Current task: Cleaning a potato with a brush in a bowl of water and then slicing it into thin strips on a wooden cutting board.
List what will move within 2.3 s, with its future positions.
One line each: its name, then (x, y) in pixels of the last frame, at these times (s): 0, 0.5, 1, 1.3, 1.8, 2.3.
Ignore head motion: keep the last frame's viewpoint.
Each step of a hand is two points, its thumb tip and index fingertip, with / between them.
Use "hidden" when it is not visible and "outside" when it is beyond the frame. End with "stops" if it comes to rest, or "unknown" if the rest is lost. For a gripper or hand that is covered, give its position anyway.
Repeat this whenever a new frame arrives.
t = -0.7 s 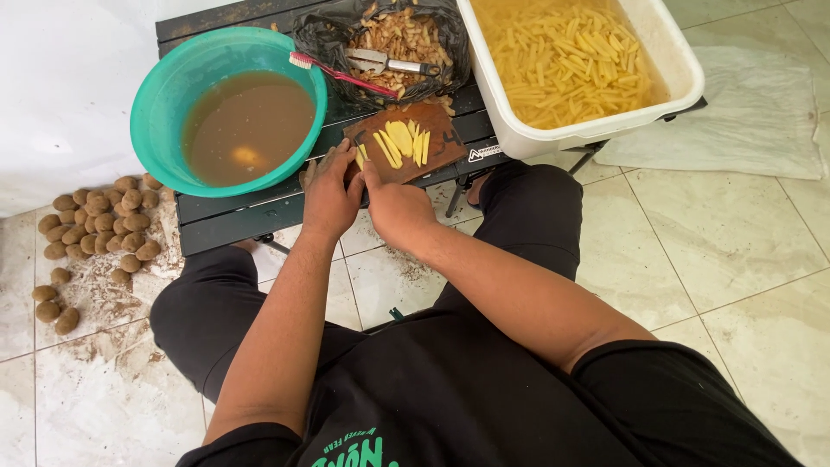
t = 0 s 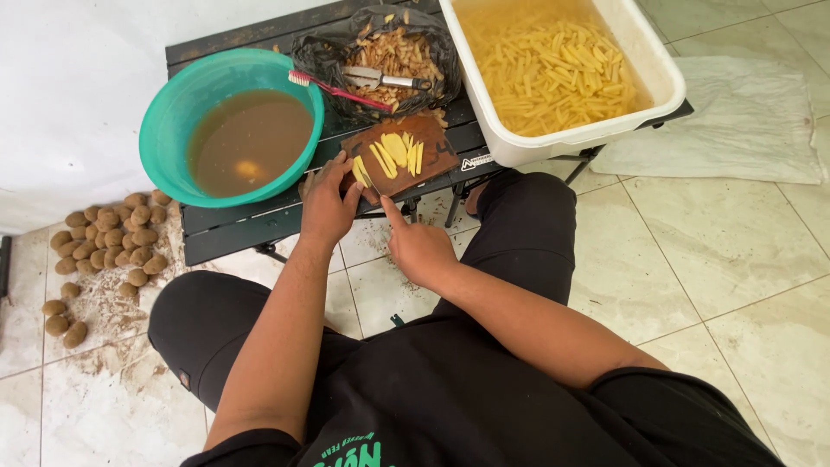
small kitchen knife: (373, 187) (362, 180) (358, 181) (361, 183) (360, 176) (367, 185)
right hand: (396, 233)/(388, 198) (382, 225)/(374, 190) (377, 229)/(370, 191) (381, 234)/(371, 193) (377, 216)/(366, 181) (387, 231)/(379, 195)

